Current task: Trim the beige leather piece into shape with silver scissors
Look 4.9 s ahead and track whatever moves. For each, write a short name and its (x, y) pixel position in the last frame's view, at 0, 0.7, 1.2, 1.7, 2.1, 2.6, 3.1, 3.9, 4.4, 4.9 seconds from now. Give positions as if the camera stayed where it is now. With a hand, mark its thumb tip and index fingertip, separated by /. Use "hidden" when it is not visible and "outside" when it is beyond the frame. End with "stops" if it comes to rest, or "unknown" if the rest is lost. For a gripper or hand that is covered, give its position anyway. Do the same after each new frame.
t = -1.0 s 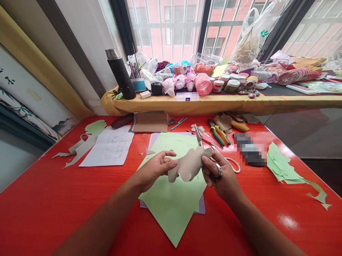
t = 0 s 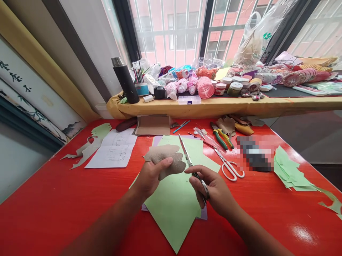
beige leather piece: (166, 158) (179, 170) (179, 170) (155, 148) (150, 144) (157, 149) (159, 148) (150, 144) (153, 146) (156, 148)
silver scissors: (193, 171) (196, 166) (197, 167) (191, 169) (186, 169) (185, 177) (181, 181) (186, 177) stops
left hand: (175, 157)/(177, 148) (187, 180)/(188, 177) (186, 169)/(188, 171) (159, 142)/(165, 142) (154, 139)/(160, 138) (162, 143)/(167, 144) (164, 144)/(169, 145) (156, 140)/(157, 145) (160, 143)/(164, 142) (164, 144)/(167, 146)
right hand: (188, 175)/(185, 175) (191, 168)/(194, 174) (192, 166)/(195, 173) (191, 185)/(185, 165) (185, 186)/(182, 166) (186, 188)/(180, 166) (180, 193)/(177, 168) (192, 192)/(181, 166) (189, 195)/(179, 167) (187, 194)/(180, 166)

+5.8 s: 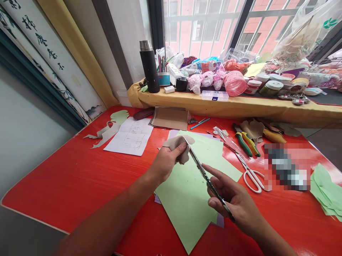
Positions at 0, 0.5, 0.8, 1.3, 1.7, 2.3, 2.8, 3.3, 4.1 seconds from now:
left hand: (190, 142)/(192, 144) (187, 141)/(188, 144) (188, 142)/(185, 148) (189, 141)/(182, 151) (192, 148)/(191, 147) (189, 143)/(186, 148) (187, 144)/(185, 148) (187, 142)/(187, 146) (186, 143)/(185, 145)
right hand: (207, 195)/(199, 166) (205, 193)/(198, 166) (204, 194)/(198, 166) (207, 194)/(199, 165) (210, 194)/(201, 166) (212, 197)/(202, 165) (221, 201)/(203, 165) (217, 196)/(202, 165) (217, 197)/(202, 165)

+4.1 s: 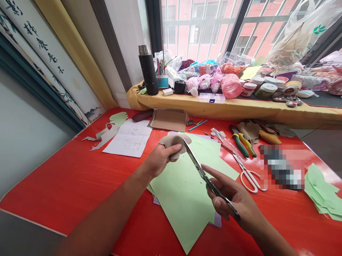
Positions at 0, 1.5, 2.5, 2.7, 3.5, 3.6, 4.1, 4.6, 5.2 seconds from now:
beige leather piece: (176, 144) (203, 162) (175, 141) (167, 142) (169, 141) (172, 142) (176, 145) stops
silver scissors: (207, 180) (217, 172) (208, 175) (206, 175) (202, 181) (203, 180) (205, 179) (203, 179) (207, 182)
left hand: (184, 144)/(183, 146) (201, 163)/(199, 163) (181, 142)/(177, 138) (176, 137)/(174, 138) (180, 139)/(178, 141) (183, 141)/(181, 142) (187, 146)/(187, 147) (189, 148)/(187, 146) (170, 131)/(178, 134)
right hand: (214, 196)/(199, 166) (210, 174)/(210, 179) (212, 190)/(202, 169) (211, 195)/(200, 169) (208, 203)/(195, 169) (208, 203)/(196, 169) (209, 202)/(198, 168) (203, 198)/(197, 167) (208, 203)/(200, 168)

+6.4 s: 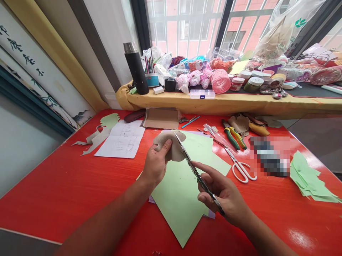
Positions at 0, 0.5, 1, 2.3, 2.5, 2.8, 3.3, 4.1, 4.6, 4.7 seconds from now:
beige leather piece: (172, 144) (170, 143) (163, 140) (163, 142) (165, 138) (168, 137) (165, 135) (159, 132) stops
left hand: (172, 138)/(171, 137) (176, 141)/(174, 139) (168, 135)/(168, 135) (166, 138)/(165, 141) (157, 131)/(165, 130) (171, 141)/(170, 134) (169, 138)/(168, 135) (162, 137)/(161, 135) stops
right hand: (196, 193)/(190, 163) (200, 195)/(191, 164) (204, 186)/(195, 159) (201, 193)/(190, 165) (202, 190)/(193, 163) (201, 188)/(193, 163) (199, 192)/(190, 166) (207, 198)/(190, 168) stops

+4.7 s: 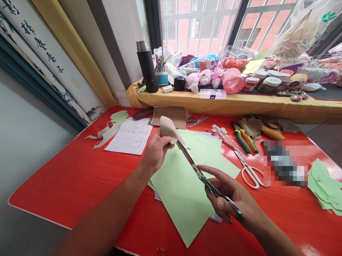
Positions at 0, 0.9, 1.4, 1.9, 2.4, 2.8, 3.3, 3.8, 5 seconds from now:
beige leather piece: (170, 132) (176, 137) (174, 137) (179, 133) (177, 139) (182, 150) stops
silver scissors: (204, 179) (206, 177) (206, 177) (212, 178) (209, 176) (209, 176) (207, 173) (203, 170) (202, 167)
left hand: (172, 137)/(172, 133) (178, 139)/(176, 138) (179, 141)/(176, 140) (188, 149)/(170, 121) (180, 136)/(176, 136) (182, 138)/(178, 145) (179, 136)/(177, 144) (179, 136)/(180, 138) (177, 137)/(179, 138)
right hand: (216, 199)/(197, 168) (214, 195)/(198, 164) (215, 193)/(198, 166) (227, 201)/(203, 165) (221, 197)/(202, 165) (223, 193)/(203, 163) (206, 193)/(201, 163) (198, 189)/(198, 163) (202, 185)/(198, 165)

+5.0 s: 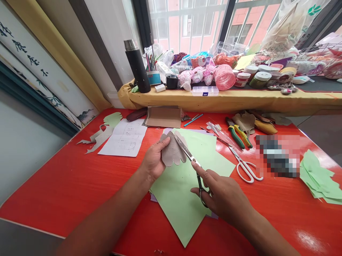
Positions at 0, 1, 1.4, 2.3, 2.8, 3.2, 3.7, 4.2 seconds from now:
beige leather piece: (174, 149) (174, 150) (174, 147) (173, 145) (206, 159) (210, 175) (201, 172) (188, 160)
silver scissors: (197, 166) (196, 166) (201, 164) (210, 160) (216, 159) (219, 160) (216, 163) (215, 161)
left hand: (170, 137)/(173, 137) (171, 137)/(173, 137) (169, 135)/(171, 135) (170, 136)/(174, 139) (208, 197)/(223, 184) (199, 164)/(198, 151) (202, 167)/(202, 163) (190, 152)/(192, 148)
right hand: (197, 183)/(192, 163) (196, 183)/(191, 163) (196, 182)/(195, 159) (205, 166)/(200, 160) (218, 161)/(206, 158) (218, 164)/(213, 162) (212, 168)/(210, 165) (213, 164)/(208, 161)

